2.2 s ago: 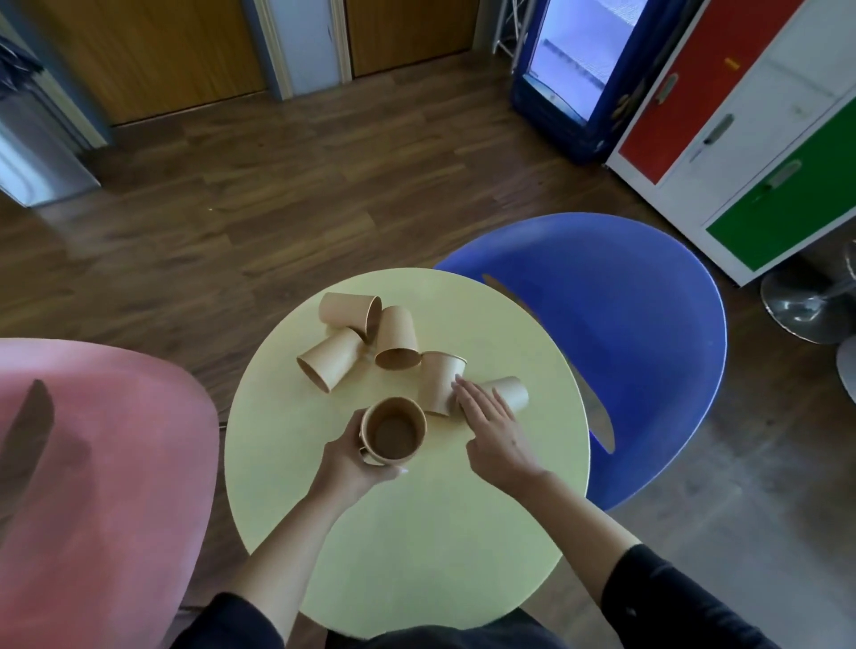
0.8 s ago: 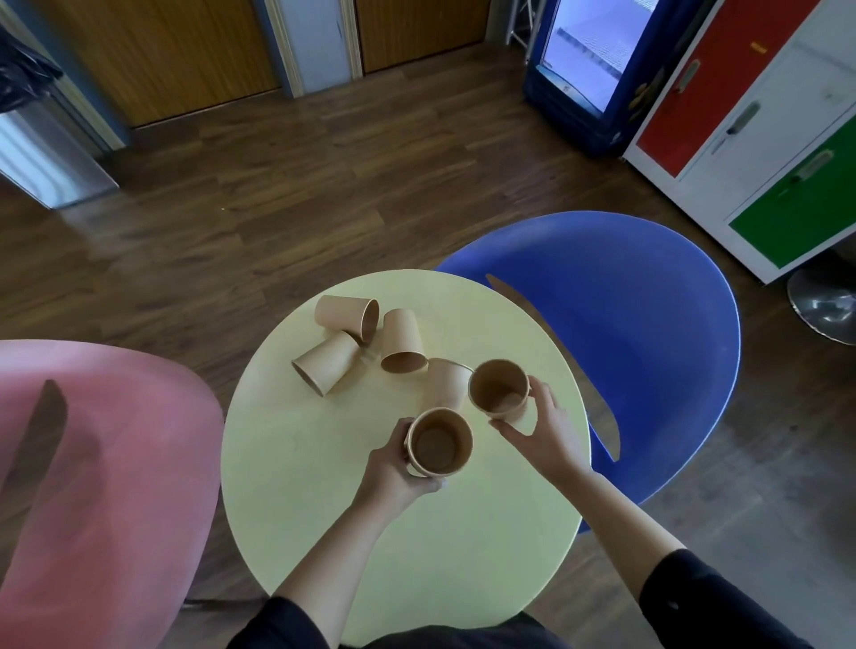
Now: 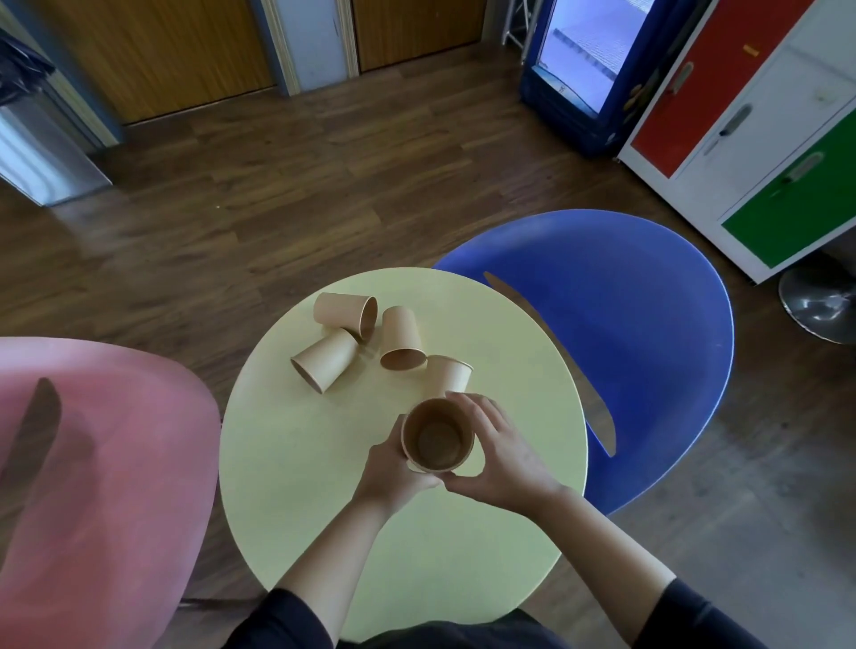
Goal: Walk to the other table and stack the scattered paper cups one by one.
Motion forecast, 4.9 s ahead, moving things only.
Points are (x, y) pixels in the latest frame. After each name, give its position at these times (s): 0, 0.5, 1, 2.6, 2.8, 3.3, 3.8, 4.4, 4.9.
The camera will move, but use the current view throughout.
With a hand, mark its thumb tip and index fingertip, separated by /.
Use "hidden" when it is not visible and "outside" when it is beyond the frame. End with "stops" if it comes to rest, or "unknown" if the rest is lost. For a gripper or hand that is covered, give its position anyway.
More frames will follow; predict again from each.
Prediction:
stack of brown paper cups: (431, 448) (437, 442) (398, 441) (374, 396) (374, 397) (364, 412) (367, 408) (373, 400) (372, 398)
brown paper cup: (437, 435) (440, 441) (382, 441) hidden hidden hidden hidden hidden hidden
brown paper cup: (447, 376) (447, 376) (447, 376) (454, 382) (457, 359) (365, 374) (363, 380) (374, 394) (373, 394)
left hand: (445, 480)/(430, 427) (449, 478)/(429, 425) (414, 478)/(396, 418) (386, 438)/(369, 388) (386, 439)/(369, 388) (363, 424)/(355, 401) (374, 431)/(364, 407) (381, 432)/(369, 386) (383, 432)/(368, 382)
right hand: (436, 473)/(445, 390) (431, 474)/(447, 395) (393, 475)/(410, 394) (448, 360)/(482, 359) (449, 347)/(488, 332) (345, 405)/(379, 328) (344, 415)/(378, 339) (357, 423)/(388, 358) (363, 423)/(391, 359)

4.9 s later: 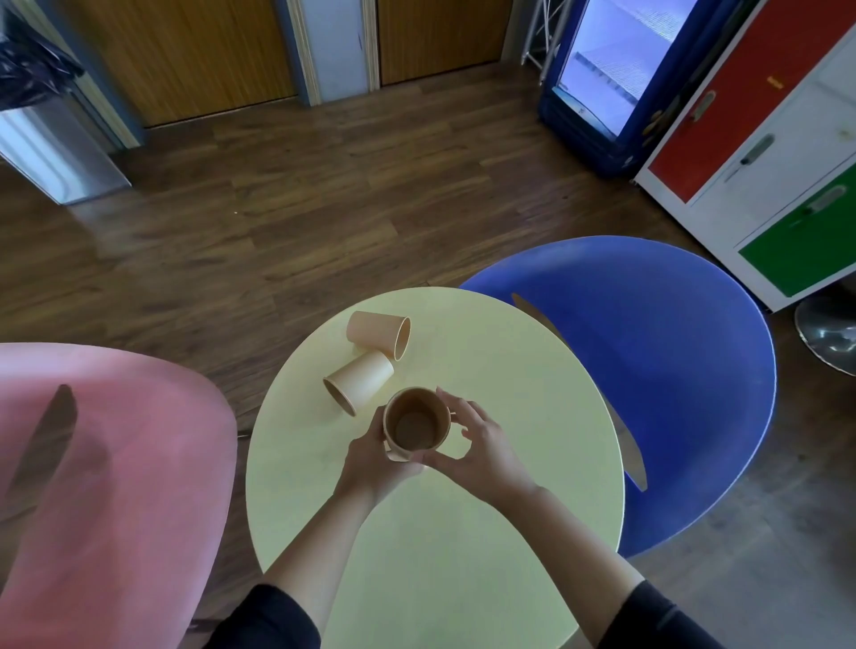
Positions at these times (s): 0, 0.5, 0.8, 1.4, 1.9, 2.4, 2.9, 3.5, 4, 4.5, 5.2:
stack of brown paper cups: (415, 426) (400, 426) (355, 427) (329, 431) (328, 431) (327, 444) (325, 436) stops
brown paper cup: (358, 381) (358, 381) (358, 381) (332, 385) (330, 347) (304, 392) (314, 428) hidden hidden hidden hidden
brown paper cup: (379, 333) (379, 333) (379, 333) (379, 333) (379, 333) (379, 333) (379, 333) (379, 333) (375, 334) (376, 308) (316, 425)
left hand: (426, 462)/(410, 408) (420, 460)/(400, 409) (380, 465)/(351, 423) (352, 466)/(319, 418) (353, 467)/(318, 416) (348, 468)/(320, 424) (341, 456)/(322, 420) (352, 466)/(319, 420) (351, 468)/(318, 422) (351, 468)/(316, 420) (348, 467)/(324, 431)
right hand: (411, 455)/(437, 386) (401, 453)/(417, 392) (405, 395)/(389, 363) (337, 392)/(327, 366) (334, 375)/(343, 311) (298, 436)/(330, 340) (307, 464)/(324, 384) (391, 338)/(395, 343) (396, 335)/(394, 337) (410, 314)/(401, 307) (350, 448)/(327, 448)

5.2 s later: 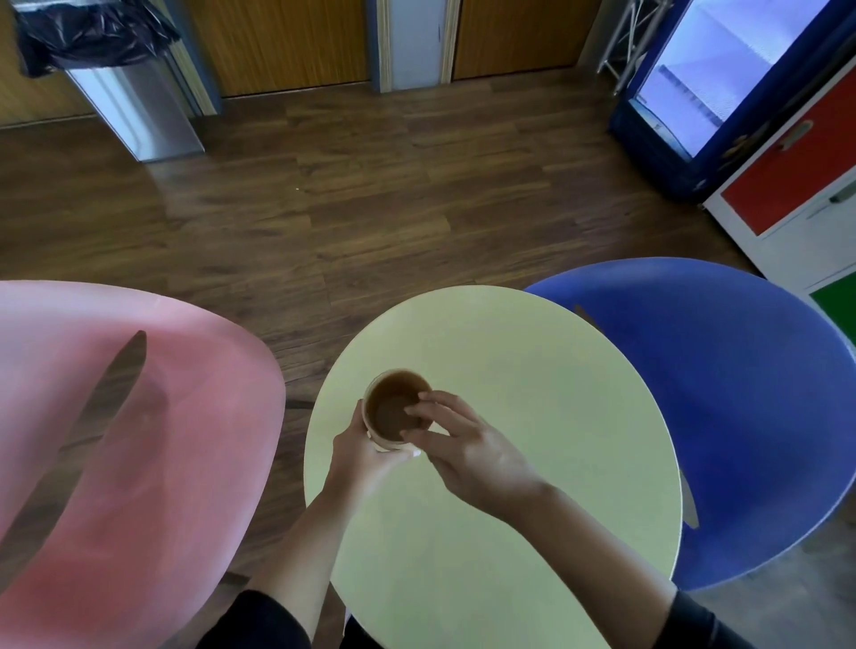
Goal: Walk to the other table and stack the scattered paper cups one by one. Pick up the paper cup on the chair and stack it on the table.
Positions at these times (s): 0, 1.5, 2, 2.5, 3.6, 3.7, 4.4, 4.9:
stack of brown paper cups: (396, 413) (562, 439) (589, 444) (630, 430) (638, 373) (640, 366) (642, 361) (643, 358)
brown paper cup: hidden hidden hidden (617, 403) (617, 403) (617, 403) (629, 385) (637, 371)
left hand: (413, 452)/(392, 413) (588, 486)/(553, 434) (610, 495)/(578, 443) (666, 472)/(623, 440) (680, 404)/(638, 374) (687, 398)/(637, 368) unknown
right hand: (432, 434)/(409, 431) (661, 489)/(684, 437) (709, 515)/(739, 473) (755, 463)/(766, 426) (645, 408)/(651, 382) (631, 409)/(638, 384) (607, 409)/(612, 390) (641, 391)/(654, 362)

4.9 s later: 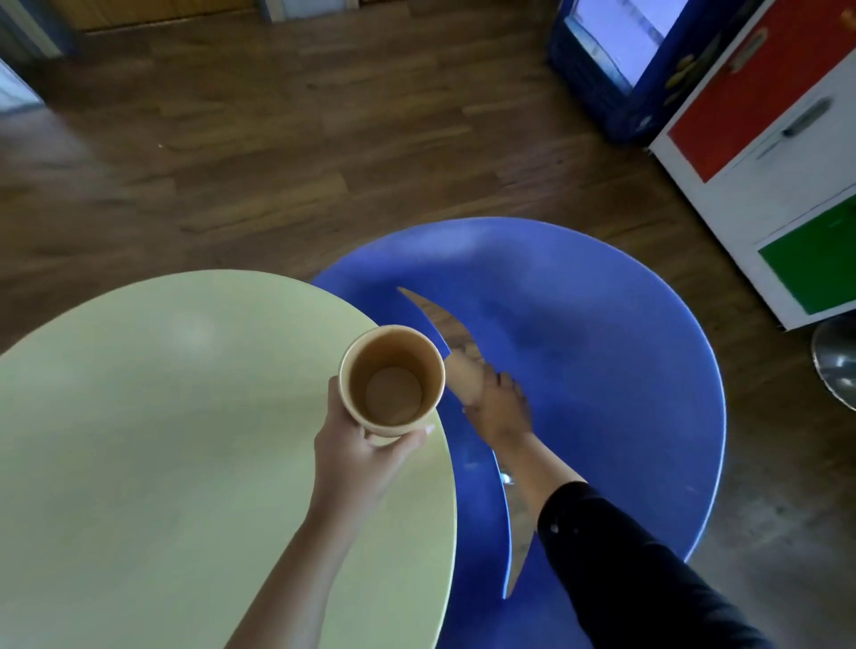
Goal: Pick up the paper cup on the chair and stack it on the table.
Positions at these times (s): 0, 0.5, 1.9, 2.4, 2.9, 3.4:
stack of brown paper cups: (392, 381) (393, 387) (327, 489) (277, 499) (46, 612) outside
brown paper cup: (464, 376) (491, 372) (327, 489) (277, 494) (42, 610) outside
left hand: (432, 431)/(388, 382) (433, 443)/(377, 379) (399, 521)/(336, 462) (334, 544)/(278, 475) outside/(67, 581) outside/(53, 585)
right hand: (468, 403)/(491, 362) (498, 406)/(526, 352) (311, 547)/(288, 412) (237, 563)/(224, 448) outside outside

